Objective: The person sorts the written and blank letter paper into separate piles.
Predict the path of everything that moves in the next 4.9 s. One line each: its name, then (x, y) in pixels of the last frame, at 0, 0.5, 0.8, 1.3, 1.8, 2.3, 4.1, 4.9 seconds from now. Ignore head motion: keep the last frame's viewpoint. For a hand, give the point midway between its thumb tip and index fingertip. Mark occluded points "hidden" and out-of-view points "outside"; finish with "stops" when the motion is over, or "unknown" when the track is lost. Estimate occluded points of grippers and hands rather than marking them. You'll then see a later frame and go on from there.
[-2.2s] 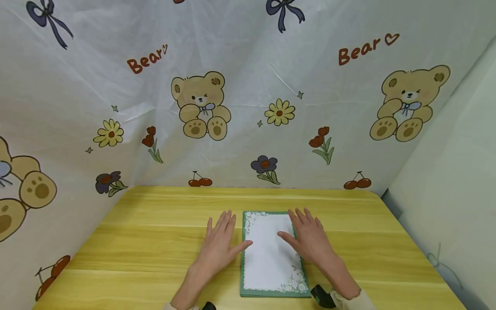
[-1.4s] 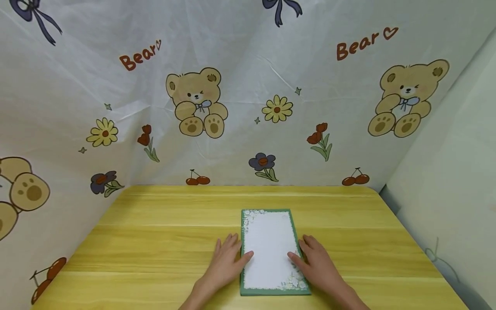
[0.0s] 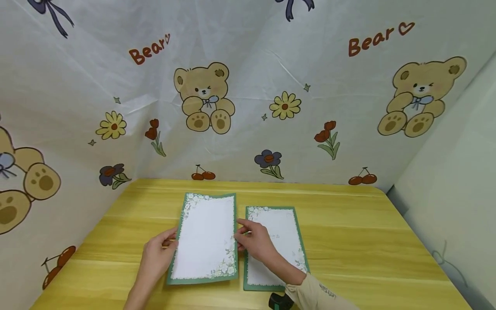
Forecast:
blank green-bordered letter paper: (206, 238) (202, 249) stops
written green-bordered letter paper: (275, 245) (275, 245) (275, 245) (275, 245) (275, 245) (275, 245) (356, 255) (357, 255)
left hand: (180, 236) (179, 248) (181, 244) (246, 243) (253, 249) (254, 248) (331, 265) (317, 248)
right hand: (238, 229) (229, 248) (232, 250) (290, 233) (299, 246) (301, 244) (392, 255) (378, 256)

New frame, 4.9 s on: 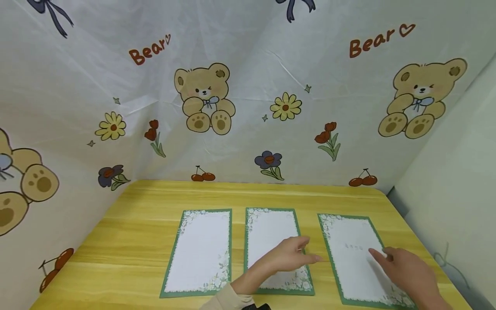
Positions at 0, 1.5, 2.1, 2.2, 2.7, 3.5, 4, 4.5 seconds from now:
blank green-bordered letter paper: (275, 248) (275, 248) (275, 249) (275, 248) (257, 240) (204, 246) (202, 256) (203, 255)
left hand: (318, 250) (256, 251) (252, 244) (252, 244) (232, 235) (177, 243) (178, 254) (179, 257)
right hand: (379, 258) (303, 253) (306, 246) (306, 246) (285, 229) (237, 239) (234, 250) (233, 250)

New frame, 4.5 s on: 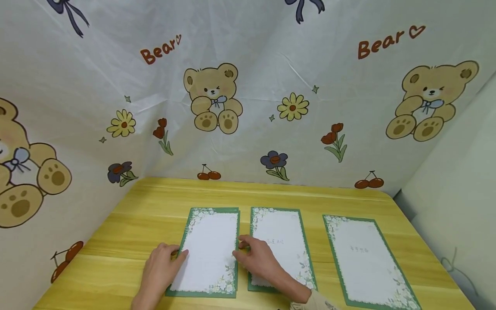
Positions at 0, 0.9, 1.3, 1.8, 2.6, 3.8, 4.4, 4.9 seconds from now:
written green-bordered letter paper: (279, 248) (279, 248) (279, 248) (279, 248) (281, 245) (363, 257) (359, 256) (358, 256)
left hand: (186, 253) (239, 251) (258, 255) (260, 252) (257, 245) (351, 267) (338, 266) (291, 245)
right hand: (238, 247) (297, 242) (306, 249) (304, 248) (306, 241) (403, 255) (397, 254) (340, 245)

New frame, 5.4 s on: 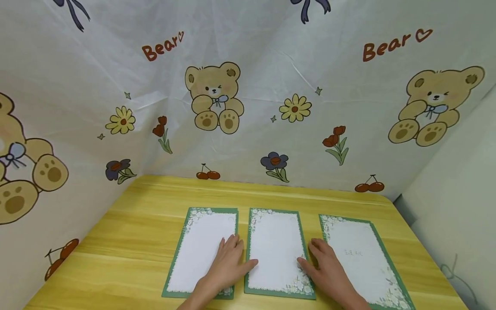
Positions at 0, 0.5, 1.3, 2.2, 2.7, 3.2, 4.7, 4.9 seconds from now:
blank green-bordered letter paper: (277, 251) (277, 251) (278, 251) (217, 245) (211, 250) stops
left hand: (253, 252) (258, 257) (255, 249) (192, 247) (184, 249) (185, 254) (254, 262) (254, 262)
right hand: (307, 252) (304, 255) (308, 250) (249, 243) (241, 247) (242, 251) (307, 256) (306, 256)

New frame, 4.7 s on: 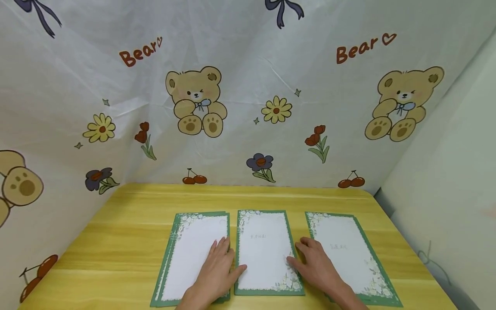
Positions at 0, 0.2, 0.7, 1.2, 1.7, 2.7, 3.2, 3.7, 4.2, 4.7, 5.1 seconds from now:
written green-bordered letter paper: (266, 251) (266, 251) (266, 251) (266, 249) (268, 244) (331, 244) (339, 250) stops
left hand: (243, 263) (243, 263) (247, 260) (248, 259) (247, 253) (314, 258) (326, 258) (323, 263) (319, 261) (250, 247) (245, 259)
right hand: (295, 253) (293, 253) (294, 252) (294, 249) (297, 242) (369, 245) (378, 249) (370, 259) (368, 251) (324, 246) (304, 251)

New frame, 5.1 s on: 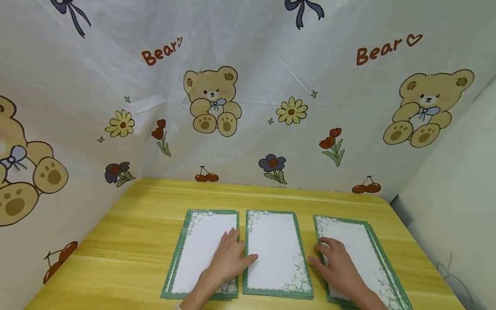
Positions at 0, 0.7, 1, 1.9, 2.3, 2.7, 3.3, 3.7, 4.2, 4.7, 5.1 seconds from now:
blank green-bordered letter paper: (274, 251) (274, 251) (277, 250) (280, 246) (280, 237) (270, 233) (224, 237) (211, 246) stops
left hand: (254, 259) (258, 255) (258, 255) (259, 243) (254, 236) (243, 233) (198, 238) (185, 245) (184, 247) (186, 245) (199, 240)
right hand: (314, 255) (307, 256) (307, 257) (312, 250) (314, 241) (303, 238) (256, 241) (241, 247) (240, 251) (240, 251) (245, 250)

